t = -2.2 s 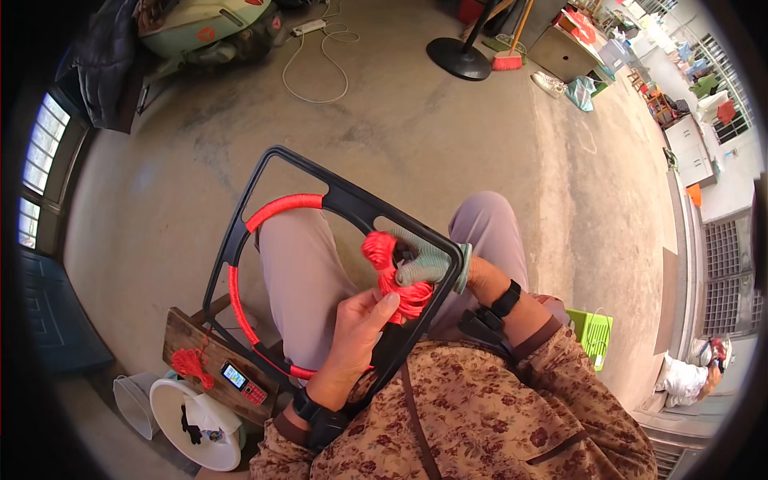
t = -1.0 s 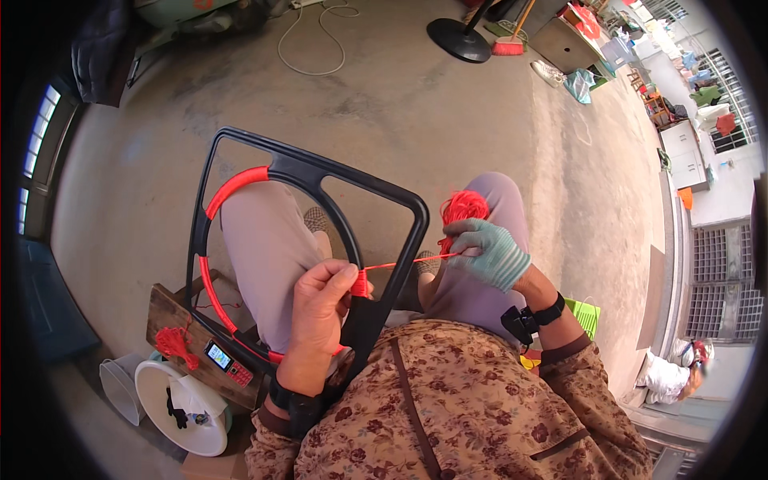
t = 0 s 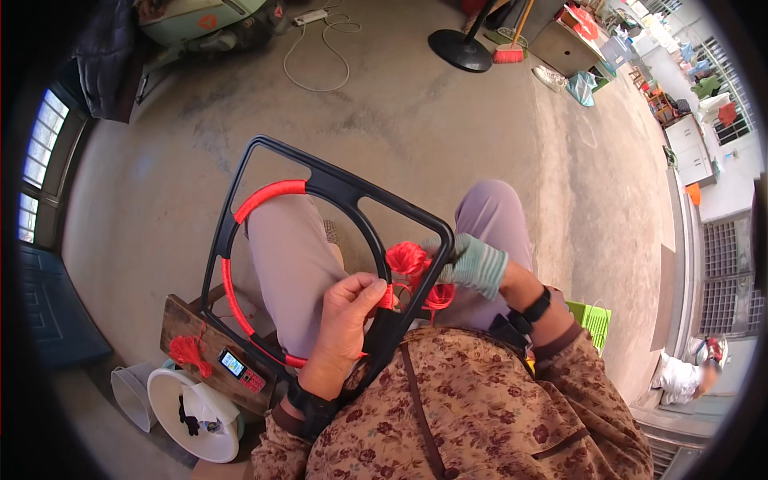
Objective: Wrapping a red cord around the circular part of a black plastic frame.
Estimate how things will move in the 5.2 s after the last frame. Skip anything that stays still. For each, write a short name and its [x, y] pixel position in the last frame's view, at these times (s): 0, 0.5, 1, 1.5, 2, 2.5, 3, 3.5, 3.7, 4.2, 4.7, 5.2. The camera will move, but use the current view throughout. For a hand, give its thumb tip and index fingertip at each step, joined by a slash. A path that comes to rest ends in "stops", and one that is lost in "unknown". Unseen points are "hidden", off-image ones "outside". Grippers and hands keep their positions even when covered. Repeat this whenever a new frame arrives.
bundle of red cord: [420, 274] [371, 269] [483, 263] [502, 238] [388, 268] [469, 210] [582, 242] [451, 274] [406, 256] [384, 254] [578, 233] [440, 269]
left hand: [380, 283]/[386, 288] [362, 267]/[386, 269] [379, 277]/[391, 283] [377, 282]/[380, 289] [382, 278]/[388, 294] [368, 275]/[397, 284] [374, 275]/[391, 287] [387, 282]/[392, 294] [389, 286]/[393, 294] [372, 275]/[398, 283] [386, 288]/[399, 291] [388, 282]/[393, 287]
right hand: [430, 276]/[417, 257] [374, 231]/[357, 252] [501, 232]/[475, 236] [513, 213]/[493, 212] [389, 253]/[372, 264] [493, 183]/[477, 182] [591, 219]/[574, 221] [458, 264]/[446, 254] [410, 257]/[395, 242] [387, 208]/[371, 216] [586, 210]/[569, 211] [449, 273]/[439, 260]

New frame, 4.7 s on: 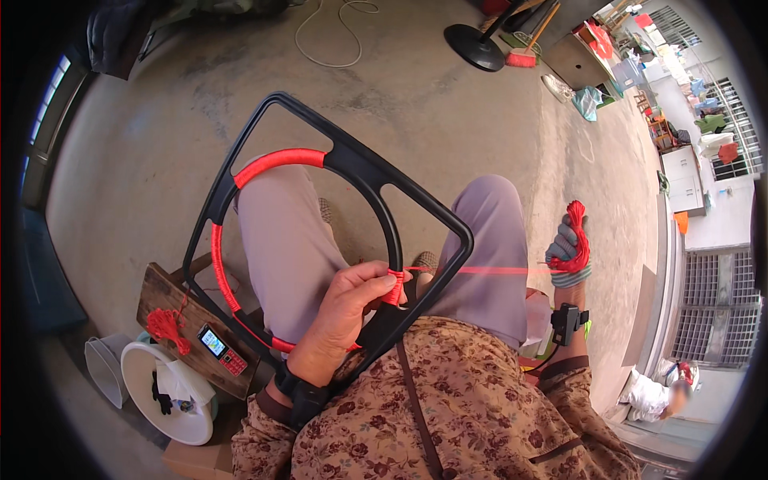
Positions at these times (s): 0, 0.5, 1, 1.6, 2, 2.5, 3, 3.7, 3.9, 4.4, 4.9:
bundle of red cord: [575, 240] [443, 261] [396, 255] [561, 237] [535, 240] [529, 244] [523, 241] [396, 264] [403, 258] [558, 239] [464, 304]
left hand: [391, 275]/[403, 279] [393, 269]/[397, 274] [374, 250]/[396, 267] [381, 262]/[405, 274] [394, 267]/[409, 274] [387, 252]/[414, 276] [393, 266]/[398, 277] [394, 264]/[401, 276] [375, 249]/[401, 267] [389, 261]/[409, 271] [397, 264]/[403, 270]
right hand: [584, 219]/[569, 217] [452, 265]/[442, 251] [405, 193]/[370, 207] [574, 211]/[557, 215] [550, 207]/[526, 218] [545, 211]/[519, 224] [538, 216]/[518, 228] [389, 243]/[378, 261] [393, 216]/[369, 237] [567, 207]/[557, 215] [445, 324]/[439, 290]

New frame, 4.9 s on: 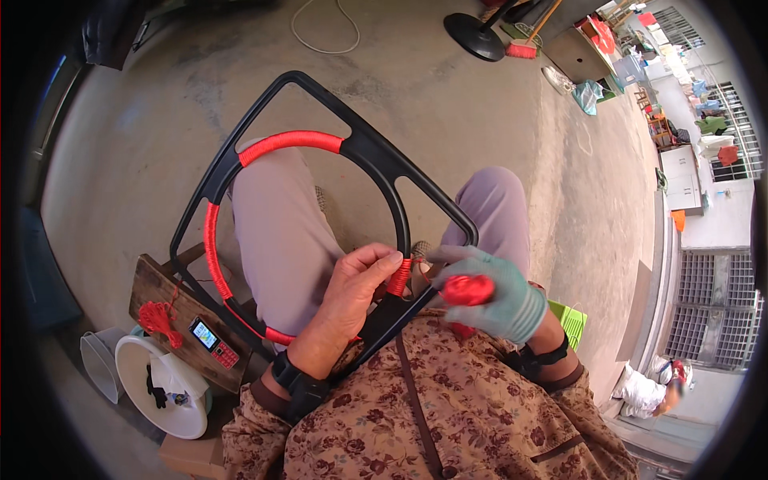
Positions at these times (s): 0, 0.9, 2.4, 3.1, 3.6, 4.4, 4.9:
bundle of red cord: [467, 296] [481, 249] [539, 242] [405, 247] [499, 205] [423, 236] [408, 251]
right hand: [447, 317]/[441, 281] [507, 224]/[485, 214] [554, 205]/[530, 210] [406, 210]/[374, 227] [515, 176]/[492, 177] [432, 230]/[405, 201] [404, 215]/[372, 219]

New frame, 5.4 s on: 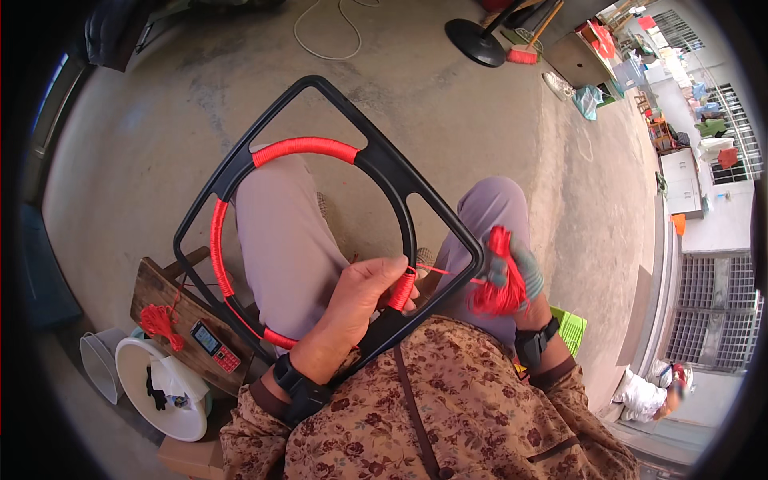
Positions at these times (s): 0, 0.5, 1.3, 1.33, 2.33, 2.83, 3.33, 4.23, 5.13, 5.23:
bundle of red cord: [500, 274] [560, 241] [408, 265] [413, 267] [569, 247] [432, 268] [409, 264] [552, 244] [401, 247] [439, 199]
left hand: [397, 258]/[412, 276] [398, 259]/[401, 266] [396, 265]/[397, 282] [391, 262]/[396, 280] [397, 266]/[405, 274] [401, 270]/[403, 279] [382, 255]/[400, 273] [400, 262]/[406, 272] stops
right hand: [521, 236]/[498, 243] [583, 231]/[571, 223] [400, 253]/[380, 235] [403, 249]/[381, 238] [583, 226]/[566, 222] [445, 273]/[430, 248] [405, 220]/[377, 229] [562, 223]/[541, 224] [420, 209]/[400, 217] [465, 186]/[445, 185]

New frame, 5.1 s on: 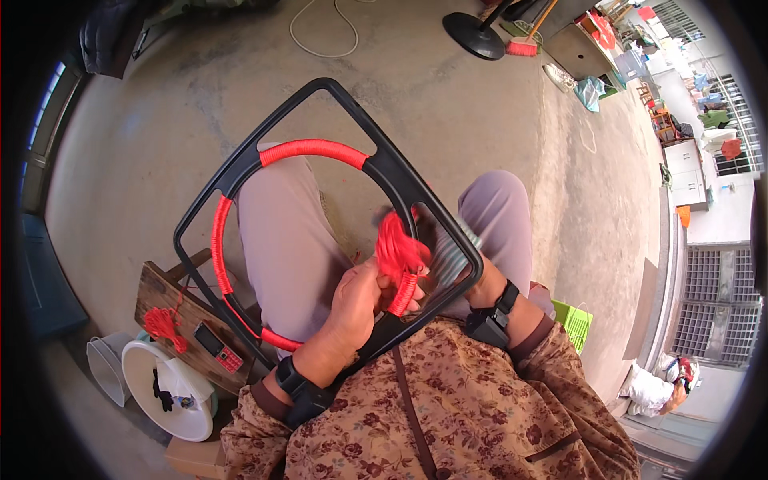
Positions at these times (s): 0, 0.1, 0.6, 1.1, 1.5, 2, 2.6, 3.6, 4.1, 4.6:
bundle of red cord: [401, 245] [439, 195] [554, 236] [411, 259] [400, 240] [546, 242] [498, 248] [475, 200] [510, 251] [413, 258]
left hand: [381, 255]/[408, 269] [388, 261]/[411, 273] [399, 263]/[407, 269] [403, 270]/[405, 278] [375, 250]/[408, 261] [394, 254]/[407, 266] [395, 260]/[399, 269] [384, 255]/[414, 271] [398, 262]/[402, 270] [402, 271]/[407, 274]
right hand: [420, 205]/[399, 214] [465, 181]/[445, 181] [565, 213]/[543, 215] [421, 252]/[406, 231] [425, 204]/[400, 212] [558, 213]/[533, 220] [511, 225]/[491, 229] [501, 174]/[480, 175] [530, 219]/[495, 228] [420, 259]/[404, 240]

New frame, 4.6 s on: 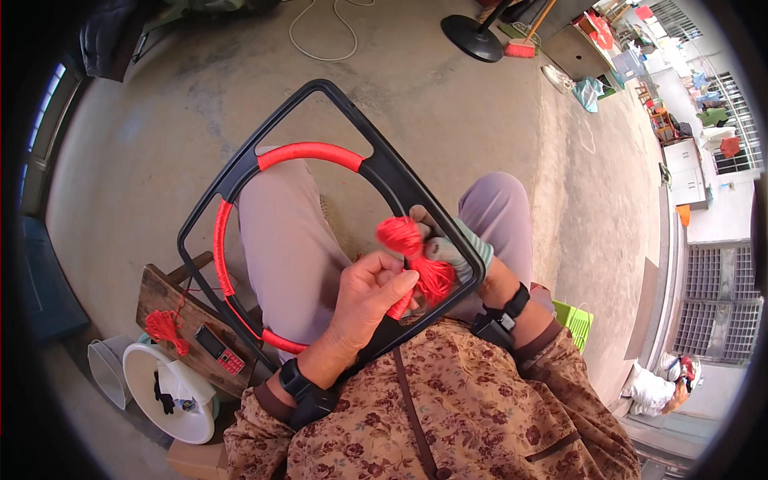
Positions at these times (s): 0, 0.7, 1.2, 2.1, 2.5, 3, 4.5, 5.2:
bundle of red cord: [416, 258] [516, 226] [472, 288] [528, 231] [438, 277] [408, 281] [460, 277] [408, 276]
left hand: [406, 270]/[411, 273] [400, 262]/[421, 270] [407, 266]/[418, 277] [400, 274]/[404, 284] [400, 274]/[406, 282] [380, 255]/[403, 270] [394, 265]/[394, 275] [381, 256]/[407, 267]
right hand: [424, 258]/[407, 239] [525, 190]/[507, 193] [453, 269]/[445, 270] [549, 213]/[529, 207] [446, 283]/[433, 262] [408, 233]/[386, 246] [468, 270]/[458, 251] [426, 244]/[405, 244]

